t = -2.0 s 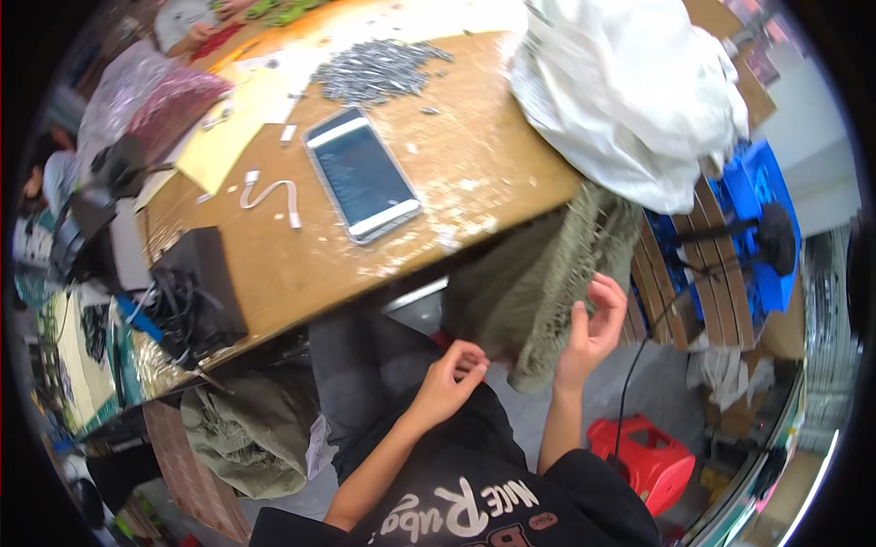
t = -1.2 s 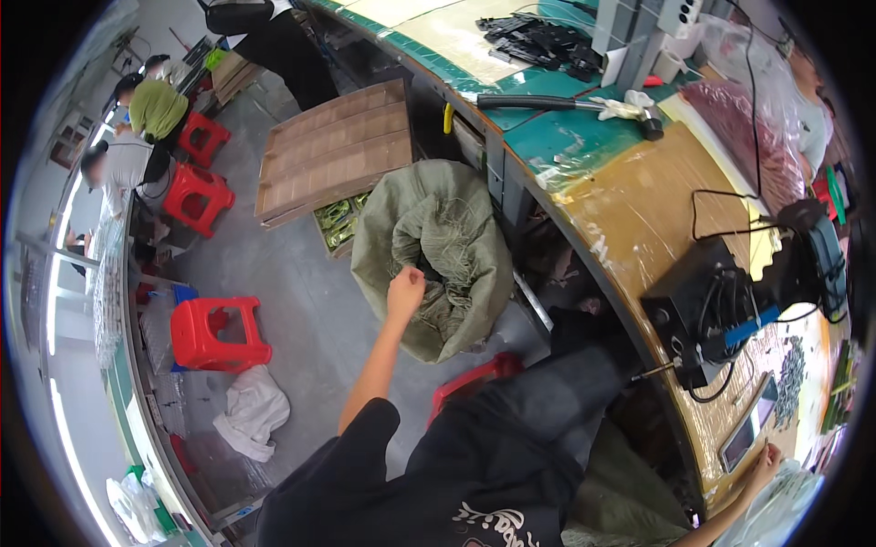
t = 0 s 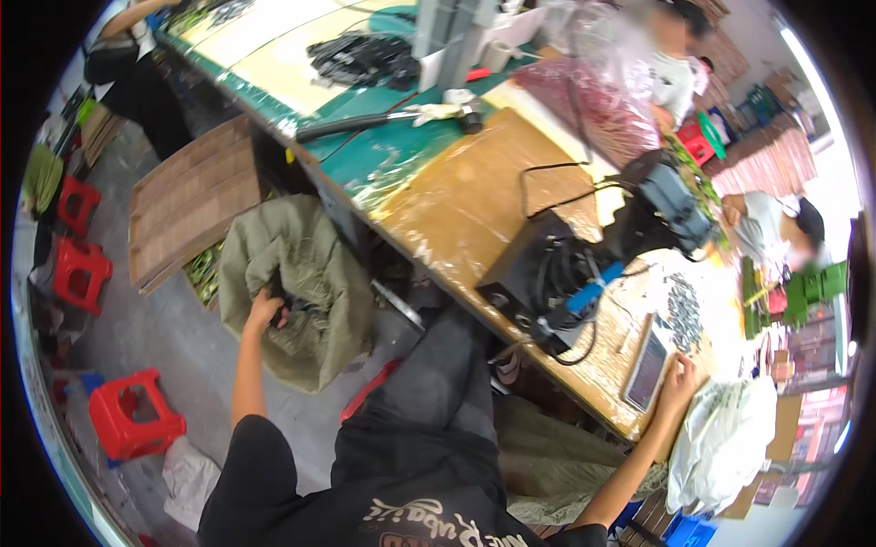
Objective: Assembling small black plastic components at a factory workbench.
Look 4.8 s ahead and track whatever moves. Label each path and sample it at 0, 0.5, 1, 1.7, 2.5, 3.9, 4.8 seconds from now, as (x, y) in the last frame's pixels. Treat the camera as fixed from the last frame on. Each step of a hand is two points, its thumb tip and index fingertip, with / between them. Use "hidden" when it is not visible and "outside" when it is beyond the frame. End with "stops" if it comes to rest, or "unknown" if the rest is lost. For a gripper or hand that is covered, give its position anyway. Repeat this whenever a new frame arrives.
black plastic chassis: (278, 309) (300, 391) (520, 476) (527, 443) (515, 440) (522, 457) (482, 464)
small metal clip: hidden hidden hidden (544, 444) (557, 446) (563, 446) (525, 445)
left hand: (280, 301)/(279, 297) (303, 370)/(322, 375) (519, 490)/(523, 477) (534, 468)/(530, 435) (522, 450)/(529, 433) (530, 466)/(545, 437) (499, 433)/(506, 442)
right hand: (677, 362)/(679, 356) (668, 376)/(670, 373) (663, 412)/(666, 409) (546, 449)/(554, 438) (557, 452)/(574, 440) (562, 452)/(580, 444) (530, 441)/(531, 435)

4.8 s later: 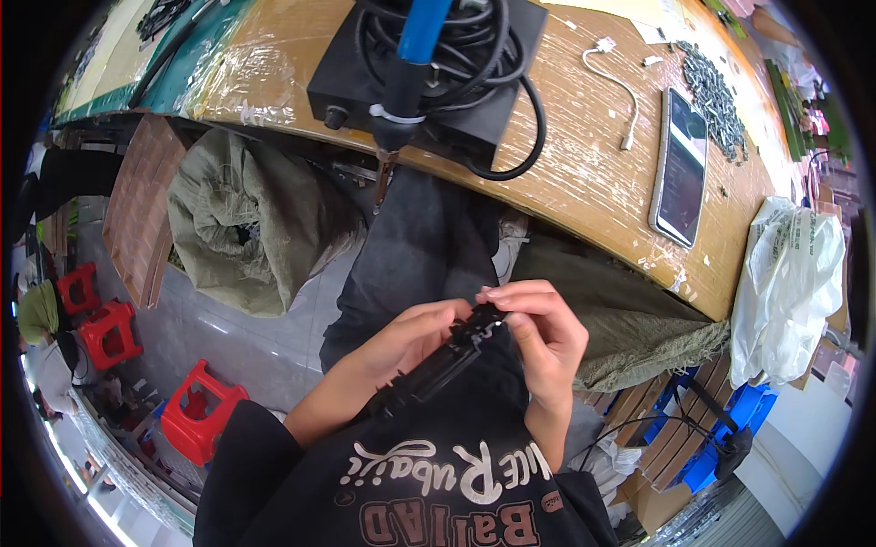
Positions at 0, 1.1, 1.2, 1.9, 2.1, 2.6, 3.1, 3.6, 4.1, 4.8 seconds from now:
black plastic chassis: (438, 364) (395, 301) (394, 300) (390, 287) (393, 287) (390, 288) (389, 289) (386, 277) (384, 281) (390, 285)
small metal clip: (498, 323) (413, 221) (412, 221) (405, 204) (405, 202) (398, 206) (398, 208) (390, 194) (390, 197) (395, 205)
left hand: (453, 310)/(480, 317) (397, 272)/(391, 242) (397, 272)/(392, 242) (395, 261)/(387, 230) (397, 261)/(387, 228) (392, 263)/(381, 228) (394, 265)/(382, 231) (392, 248)/(378, 224) (391, 253)/(377, 225) (393, 263)/(380, 231)
right hand: (507, 314)/(502, 306) (413, 352)/(426, 304) (414, 353)/(427, 304) (414, 337)/(424, 287) (418, 336)/(427, 287) (416, 336)/(421, 290) (418, 336)/(422, 288) (417, 319)/(418, 272) (415, 325)/(417, 276) (419, 330)/(419, 281)

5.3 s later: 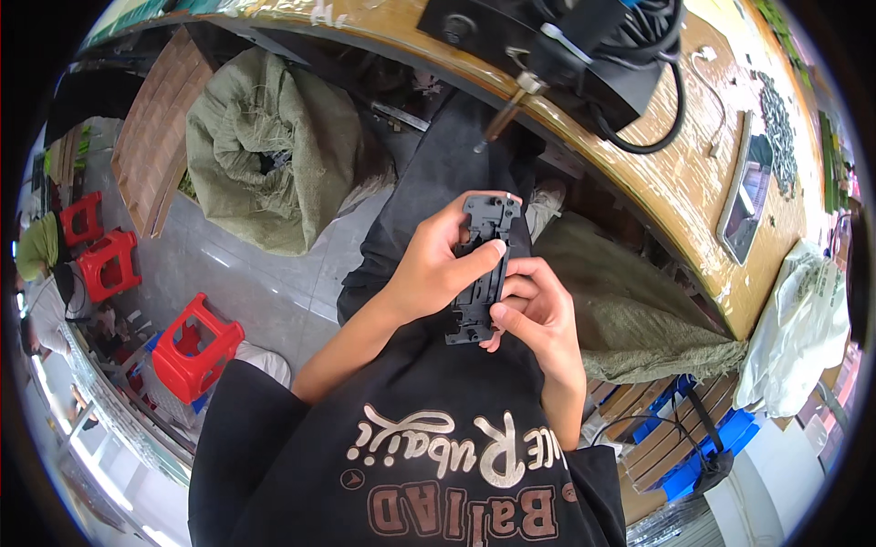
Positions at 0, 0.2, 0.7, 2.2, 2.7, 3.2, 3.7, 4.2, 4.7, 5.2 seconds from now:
black plastic chassis: (480, 269) (511, 291) (685, 432) hidden hidden hidden hidden hidden hidden hidden
black plastic chassis: hidden hidden hidden hidden hidden (320, 238) (508, 312) (505, 334) (500, 330) (509, 335)
small metal clip: (509, 197) (545, 231) hidden hidden hidden hidden hidden hidden hidden hidden
small metal clip: hidden hidden hidden hidden hidden (735, 294) (543, 342) (558, 324) (550, 316) (557, 317)
left hand: (501, 244)/(503, 202) (532, 278)/(534, 240) (500, 233)/(504, 213) (280, 157)/(273, 158) (263, 171)/(260, 175) (297, 251)/(283, 215) (514, 328)/(508, 292) (522, 350)/(526, 322) (515, 344)/(519, 318) (525, 351)/(528, 322)
right hand: (497, 308)/(500, 271) (517, 322)/(522, 295) (677, 414)/(676, 423) (771, 244)/(771, 231) (769, 268)/(771, 268) (733, 296)/(751, 296) (540, 350)/(556, 340) (555, 332)/(572, 321) (549, 327)/(565, 315) (555, 320)/(567, 305)

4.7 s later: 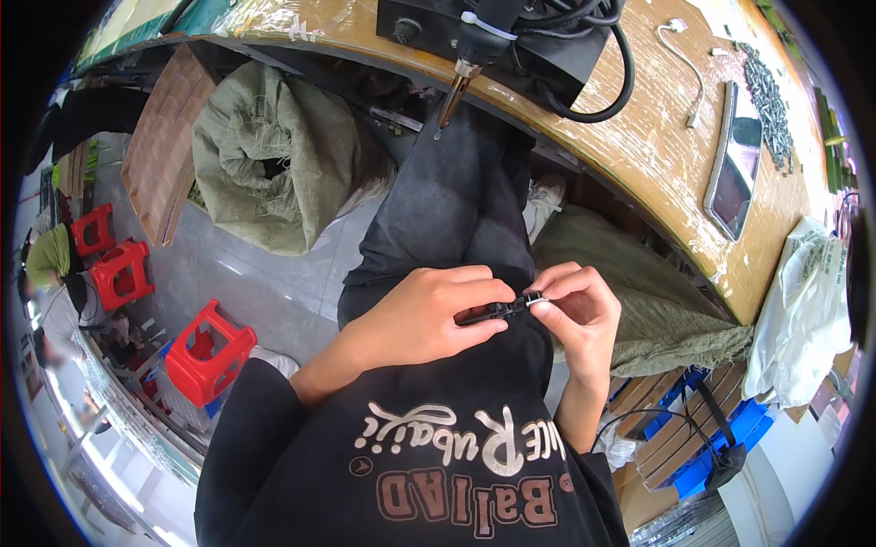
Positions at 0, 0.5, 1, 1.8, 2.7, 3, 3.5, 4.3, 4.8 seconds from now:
black plastic chassis: (483, 313) (493, 318) (424, 323) (435, 230) (437, 226) stops
small metal clip: (534, 298) (541, 300) (508, 244) (441, 145) (447, 139) (448, 140) (449, 134) (447, 129) (448, 137)
left hand: (499, 328)/(503, 301) (510, 334)/(513, 306) (464, 316)/(490, 314) (445, 178)/(433, 169) (455, 176)/(436, 164) (453, 176)/(430, 165) (451, 175)/(433, 157) (453, 174)/(430, 153) (449, 192)/(430, 157)
right hand: (533, 310)/(549, 297) (539, 302)/(550, 287) (487, 326)/(497, 319) (472, 300)/(471, 244) (469, 292)/(469, 239) (466, 288)/(464, 237) (462, 282)/(464, 231) (466, 283)/(466, 227) (466, 286)/(467, 234)

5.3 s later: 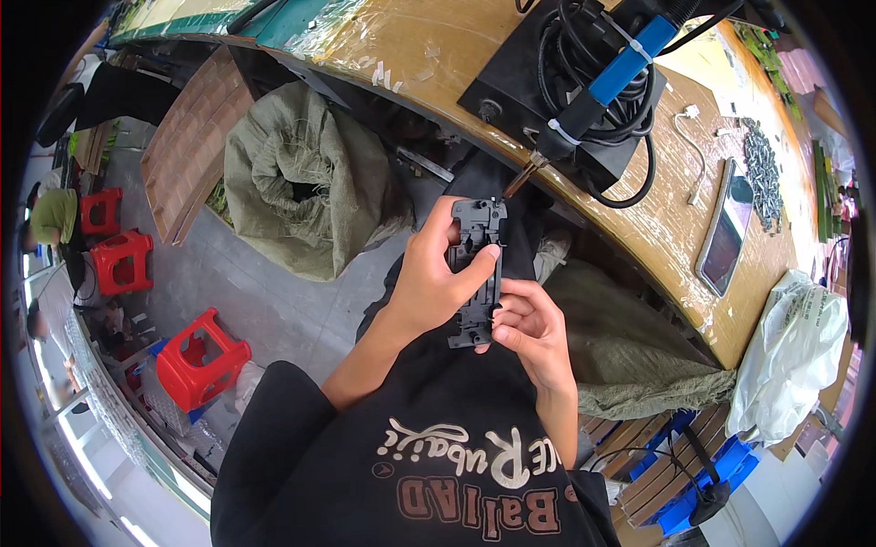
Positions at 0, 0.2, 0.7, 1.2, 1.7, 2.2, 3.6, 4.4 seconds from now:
black plastic chassis: (476, 272) (475, 272) (490, 286) (669, 449) hidden hidden hidden hidden
left hand: (492, 250)/(480, 216) (492, 250)/(479, 214) (505, 274)/(492, 236) (265, 182)/(267, 179) (261, 188)/(266, 193) (294, 198)/(287, 202) (312, 201)/(305, 188) (322, 230)/(305, 216)

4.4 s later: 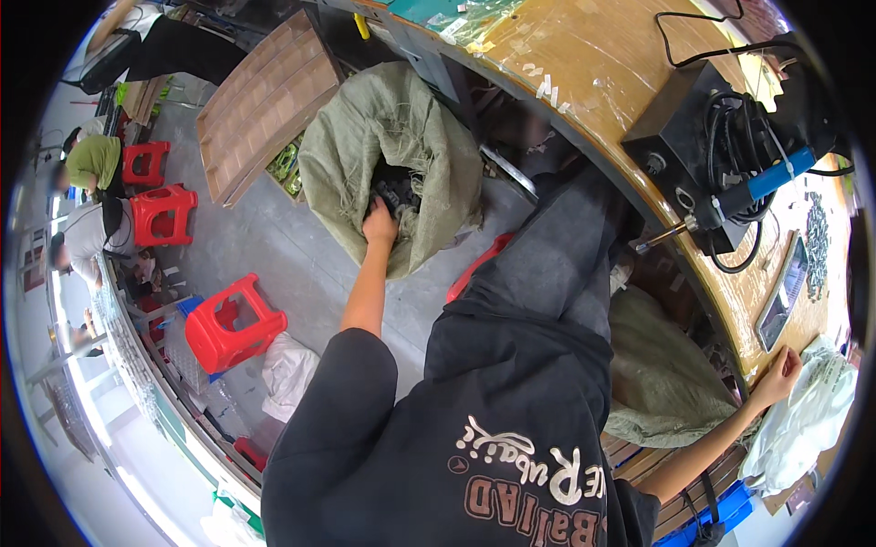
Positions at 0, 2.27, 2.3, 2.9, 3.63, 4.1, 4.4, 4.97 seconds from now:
black plastic chassis: hidden (479, 257) (502, 278) (614, 390) (602, 386) (568, 374) (557, 354) (585, 306)
small metal clip: hidden (742, 399) (741, 398) (649, 386) (652, 394) (620, 361) (609, 324) (616, 242)
left hand: (393, 216)/(377, 198) (470, 248)/(459, 242) (506, 277)/(495, 268) (619, 407)/(617, 389) (619, 378)/(620, 382) (584, 376)/(600, 360) (583, 353)/(597, 325) (608, 292)/(606, 261)
right hand: (787, 349)/(788, 349) (737, 397)/(747, 405) (735, 396)/(744, 405) (645, 394)/(657, 386) (648, 396)/(660, 392) (613, 374)/(624, 367) (602, 350)/(614, 334) (584, 375)/(589, 341)

